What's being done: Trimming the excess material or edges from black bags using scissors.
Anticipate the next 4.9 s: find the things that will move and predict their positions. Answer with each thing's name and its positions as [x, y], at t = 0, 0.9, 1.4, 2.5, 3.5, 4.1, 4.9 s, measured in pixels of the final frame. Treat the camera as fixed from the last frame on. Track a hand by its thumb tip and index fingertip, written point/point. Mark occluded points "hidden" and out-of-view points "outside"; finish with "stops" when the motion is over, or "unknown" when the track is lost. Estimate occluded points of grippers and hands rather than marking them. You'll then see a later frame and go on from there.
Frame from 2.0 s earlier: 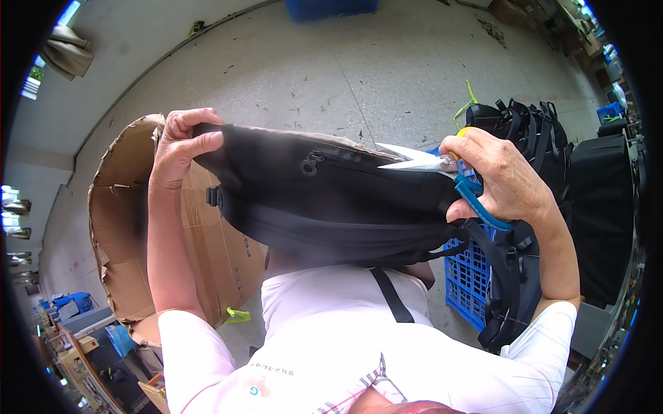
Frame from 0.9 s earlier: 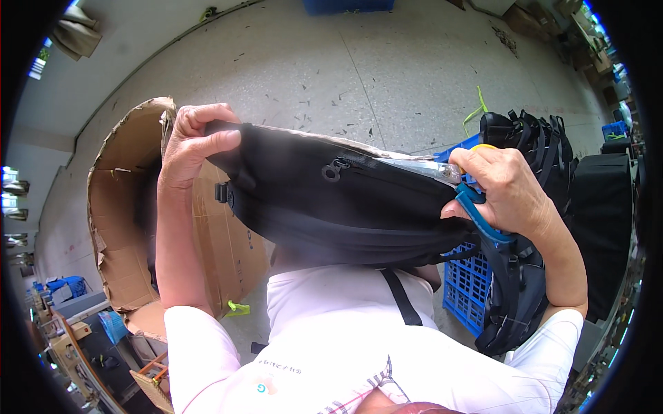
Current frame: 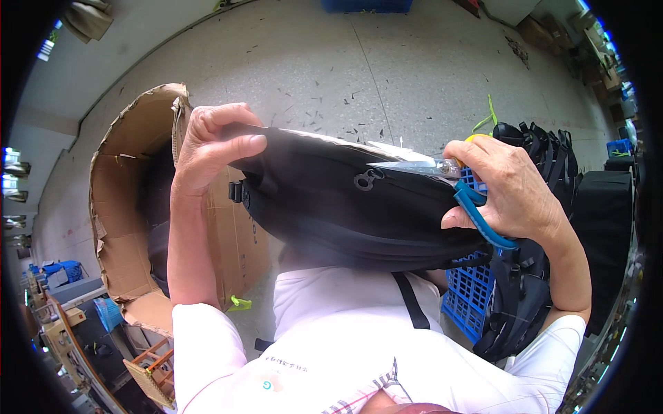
scissors with blue and yellow handles: [449, 169] [426, 158] [409, 151] [380, 145] [367, 138] [327, 114] [520, 60]
black backpack: [354, 204] [353, 199] [357, 197] [356, 193] [365, 192] [377, 191] [87, 235]
left hand: [263, 146]/[260, 139] [249, 160]/[250, 135] [250, 163]/[252, 136] [255, 165]/[260, 133] [264, 162]/[264, 137] [282, 168]/[283, 134] [43, 313]/[42, 298]
right hand: [438, 225]/[456, 162] [413, 209]/[433, 151] [398, 204]/[419, 142] [373, 207]/[384, 142] [358, 198]/[372, 133] [324, 188]/[336, 116] [502, 67]/[502, 41]

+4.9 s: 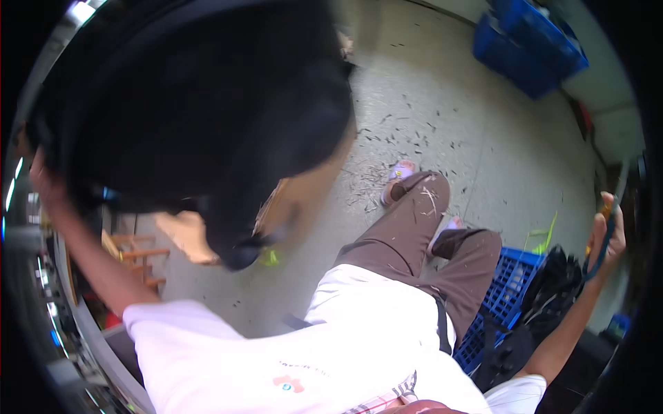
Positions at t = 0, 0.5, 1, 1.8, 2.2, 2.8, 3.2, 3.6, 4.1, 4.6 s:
scissors with blue and yellow handles: [606, 219] [543, 309] [454, 404] [485, 371] outside [575, 262] [356, 262] [417, 287] [568, 303] [576, 311]
black backpack: [197, 109] [285, 137] stops
black backpack: [524, 356] [524, 356] [524, 356] [517, 406] outside [431, 136] [367, 205] [393, 236] [439, 264] [440, 262]
right hand: [595, 217]/[604, 199] [529, 313]/[539, 313] [447, 403]/[459, 408] [480, 377]/[489, 374] outside [544, 283]/[561, 264] [365, 277]/[361, 261] [421, 302]/[429, 284] [549, 329]/[568, 298] [557, 341]/[572, 308]

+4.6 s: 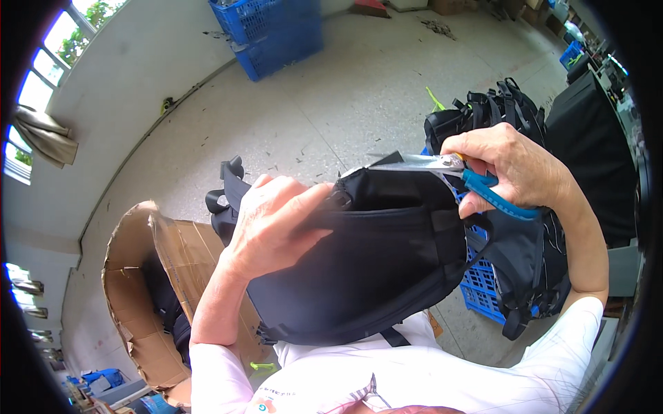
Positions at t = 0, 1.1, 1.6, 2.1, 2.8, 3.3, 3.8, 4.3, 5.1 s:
scissors with blue and yellow handles: [454, 165] [476, 205] [469, 207] [389, 177] [369, 172] [380, 190] [387, 202] [405, 241] [376, 247]
black backpack: [352, 254] [344, 279] [346, 285] [316, 283] [291, 268] [196, 285] [270, 266] [261, 267] [261, 264]
left hand: [327, 237]/[330, 187] [330, 264]/[344, 220] [329, 267]/[346, 225] [305, 250]/[285, 209] [254, 223]/[245, 203] [102, 265]/[99, 257] [187, 216]/[179, 201] [170, 226]/[170, 201] [165, 234]/[163, 215]
right hand: [459, 228]/[455, 163] [479, 239]/[479, 185] [471, 245]/[470, 190] [384, 216]/[369, 176] [396, 218]/[375, 204] [351, 204]/[339, 163] [383, 229]/[374, 201] [392, 289]/[399, 227] [373, 287]/[378, 236]

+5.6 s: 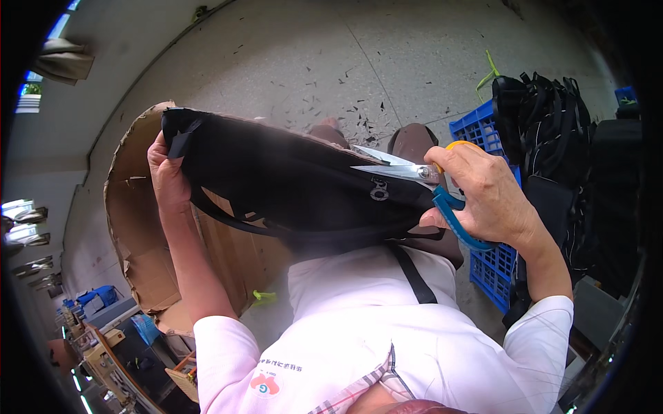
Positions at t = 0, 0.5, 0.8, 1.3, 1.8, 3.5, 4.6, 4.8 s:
scissors with blue and yellow handles: [430, 175] [424, 180] [414, 171] [398, 158] [394, 154] [356, 144] [325, 149] [326, 151]
black backpack: [295, 186] [294, 189] [292, 189] [292, 187] [297, 187] [281, 192] [289, 197] [288, 196]
left hand: [184, 143]/[182, 122] [192, 148]/[191, 129] [196, 150]/[195, 131] [199, 151]/[198, 133] [203, 152]/[203, 131] [203, 165]/[206, 136] [217, 154]/[221, 143] [218, 154]/[224, 147]
right hand: [419, 225]/[437, 164] [412, 221]/[434, 174] [404, 214]/[421, 162] [394, 199]/[407, 145] [385, 193]/[403, 144] [353, 183]/[366, 140] [321, 191]/[335, 144] [321, 194]/[334, 144]

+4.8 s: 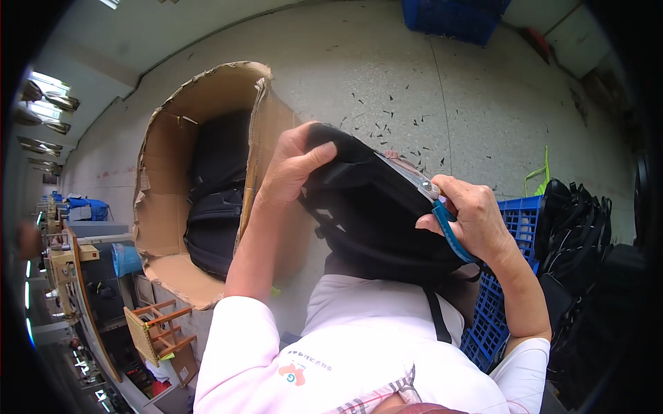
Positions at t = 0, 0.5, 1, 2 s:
scissors with blue and yellow handles: [431, 191] [520, 165] [541, 246] [499, 259]
black backpack: [383, 215] [388, 197] [493, 106] [449, 225]
left hand: [336, 146]/[338, 140] [276, 121]/[282, 108] [315, 149]/[329, 135] [431, 112]/[439, 101]
right hand: [415, 226]/[436, 188] [509, 184]/[500, 149] [548, 224]/[538, 184] [477, 277]/[489, 254]

